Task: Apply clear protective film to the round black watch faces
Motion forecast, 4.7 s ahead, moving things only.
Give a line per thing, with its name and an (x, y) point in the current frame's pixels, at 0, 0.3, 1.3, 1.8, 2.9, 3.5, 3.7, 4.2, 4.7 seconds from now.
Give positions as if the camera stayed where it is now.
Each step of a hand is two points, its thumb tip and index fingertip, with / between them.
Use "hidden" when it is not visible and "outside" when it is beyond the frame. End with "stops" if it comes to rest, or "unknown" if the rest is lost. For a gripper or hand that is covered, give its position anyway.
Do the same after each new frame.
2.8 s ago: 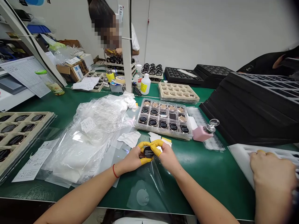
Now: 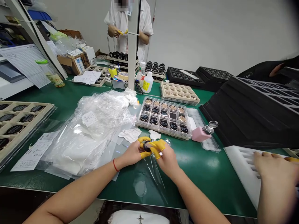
clear film sheet with printed protectors: hidden hidden hidden hidden hidden hidden hidden (48, 147) outside
left hand: (152, 154)/(152, 141) (153, 155)/(153, 142) (150, 151)/(150, 139) (150, 151)/(151, 136) outside (72, 129)/(69, 125) (78, 128)/(76, 125) (64, 119)/(65, 121) (21, 117)/(34, 108)
right hand: (153, 147)/(150, 145) (154, 143)/(151, 141) (162, 142)/(158, 137) (152, 141)/(150, 132) (131, 158)/(127, 151) (133, 158)/(128, 156) (136, 155)/(130, 153) (138, 153)/(132, 152) (140, 153)/(134, 151)

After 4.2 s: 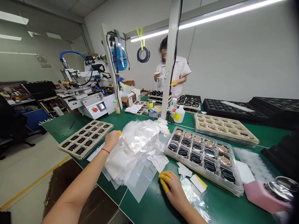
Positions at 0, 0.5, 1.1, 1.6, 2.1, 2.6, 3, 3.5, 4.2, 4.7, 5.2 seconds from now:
round black watch face: (225, 161) (225, 161) (225, 161) (225, 161) (198, 168) (172, 176) (175, 186) (172, 177) (174, 177) (174, 177) (170, 166)
clear film sheet with printed protectors: (108, 149) (105, 145) (181, 217) (183, 197) (173, 209) (175, 206) (175, 206) (175, 206) (175, 206) (178, 202) (178, 205)
small white wiping cloth: (184, 170) (184, 170) (184, 170) (184, 170) (184, 170) (184, 170) (183, 168) (171, 178) (171, 176) (197, 181) (196, 178)
left hand: (118, 135)/(119, 136) (114, 130)/(117, 127) (164, 134)/(164, 115) (172, 162)/(171, 153) (179, 179)/(179, 175) (180, 187)/(183, 173) (181, 199)/(184, 184) (178, 185)/(181, 173) (178, 183)/(181, 171) (178, 181)/(180, 171) (177, 172)/(175, 164)
right hand: (163, 180)/(158, 177) (165, 179)/(160, 175) (185, 169)/(182, 164) (208, 169)/(205, 165) (220, 153)/(221, 154) (178, 183)/(170, 176) (189, 170)/(187, 170) (176, 178)/(173, 177) (175, 177)/(171, 176) (195, 172)/(190, 168) (189, 178)/(186, 171)

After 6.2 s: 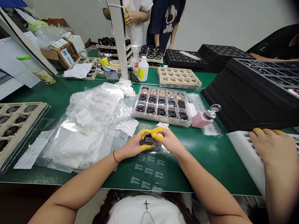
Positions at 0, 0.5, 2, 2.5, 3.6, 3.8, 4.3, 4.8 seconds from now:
round black watch face: (149, 139) (149, 139) (146, 136) (145, 135) (143, 133) (144, 134) (143, 135) (145, 136)
clear film sheet with printed protectors: (149, 167) (149, 166) (143, 168) stops
small white wiping cloth: (162, 126) (162, 126) (172, 127) (179, 135) stops
small white and yellow scraper card: (164, 130) (164, 130) (164, 130) (161, 128) (153, 131) (147, 135) (146, 136) hidden
left hand: (153, 147)/(153, 134) (153, 147)/(154, 134) (151, 143)/(150, 131) (150, 142)/(149, 130) (148, 139)/(148, 129) (149, 140)/(150, 129) stops
right hand: (152, 134)/(153, 136) (152, 135)/(152, 137) (174, 127)/(174, 130) (162, 127)/(162, 127) (155, 133)/(152, 131) (150, 138)/(146, 135) (150, 138)/(145, 137) (153, 133)/(148, 131)

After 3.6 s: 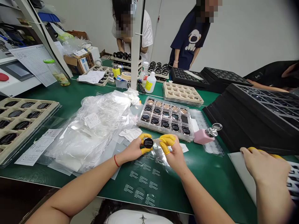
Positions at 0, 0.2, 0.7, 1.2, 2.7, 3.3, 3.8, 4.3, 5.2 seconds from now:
round black watch face: (148, 143) (149, 144) (148, 145) (149, 146) (189, 118) hidden hidden hidden (185, 119)
round black watch face: (184, 111) (184, 111) (184, 111) (184, 111) hidden (186, 111) (185, 111) (173, 118) (151, 148)
small white and yellow scraper card: (158, 142) (152, 145) (151, 147) hidden (164, 140) stops
left hand: (152, 150)/(152, 139) (153, 150)/(154, 140) (151, 151)/(154, 141) (153, 152)/(155, 142) (150, 143)/(150, 137) (151, 141)/(150, 136) (151, 146)/(151, 141) (150, 146)/(150, 137) (153, 157)/(157, 144)
right hand: (160, 144)/(157, 142) (155, 148)/(150, 145) (154, 149)/(150, 147) (157, 144)/(152, 142) (192, 115)/(188, 113) (185, 110)/(186, 112) (182, 110)/(184, 112) (172, 119)/(170, 116) (148, 154)/(150, 151)

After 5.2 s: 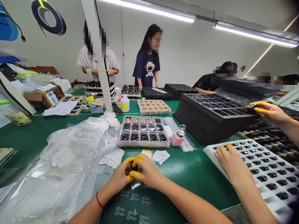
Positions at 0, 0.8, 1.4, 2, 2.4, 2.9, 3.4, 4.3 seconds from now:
round black watch face: (133, 166) (129, 163) (126, 162) (127, 161) (128, 160) (122, 154) (121, 154) (131, 165)
clear film sheet with printed protectors: (134, 200) (134, 200) (134, 200) (134, 200) (134, 200) (128, 177) (131, 179) (129, 200)
small white wiping cloth: (161, 156) (157, 156) (132, 158) (126, 162) (139, 152) (136, 151) stops
left hand: (137, 175)/(139, 160) (135, 170)/(133, 158) (134, 168)/(133, 156) (134, 169)/(134, 157) (135, 166)/(131, 155) (129, 159)/(124, 150) (126, 157)/(126, 152) (138, 172)/(138, 158)
right hand: (132, 173)/(132, 169) (161, 153)/(162, 153) (132, 162)/(128, 162) (130, 165)/(126, 165) (142, 151)/(140, 147) (146, 155)/(143, 148) (144, 156)/(143, 153) (136, 160)/(135, 163)

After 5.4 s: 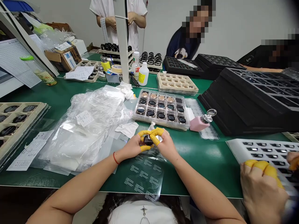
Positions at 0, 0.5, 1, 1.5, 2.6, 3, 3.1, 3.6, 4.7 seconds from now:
round black watch face: (148, 140) (148, 139) (146, 139) (148, 140) (145, 134) (145, 135) (145, 135) (146, 136) (146, 140)
small white and yellow scraper card: hidden (159, 130) (148, 137) (154, 137) (159, 133) (160, 133) (160, 133) (152, 136) (148, 136)
left hand: (153, 147)/(153, 135) (153, 146)/(151, 133) (151, 145)/(151, 133) (152, 147)/(152, 135) (149, 141)/(149, 130) (149, 141)/(148, 130) (149, 142)/(148, 130) (150, 142)/(151, 131) (151, 146)/(153, 137)
right hand: (152, 136)/(151, 138) (160, 133)/(161, 130) (151, 138)/(148, 138) (155, 135)/(150, 133) (162, 130)/(159, 129) (160, 135)/(162, 132) (161, 135)/(163, 134) (150, 142)/(147, 139) (153, 139)/(149, 137)

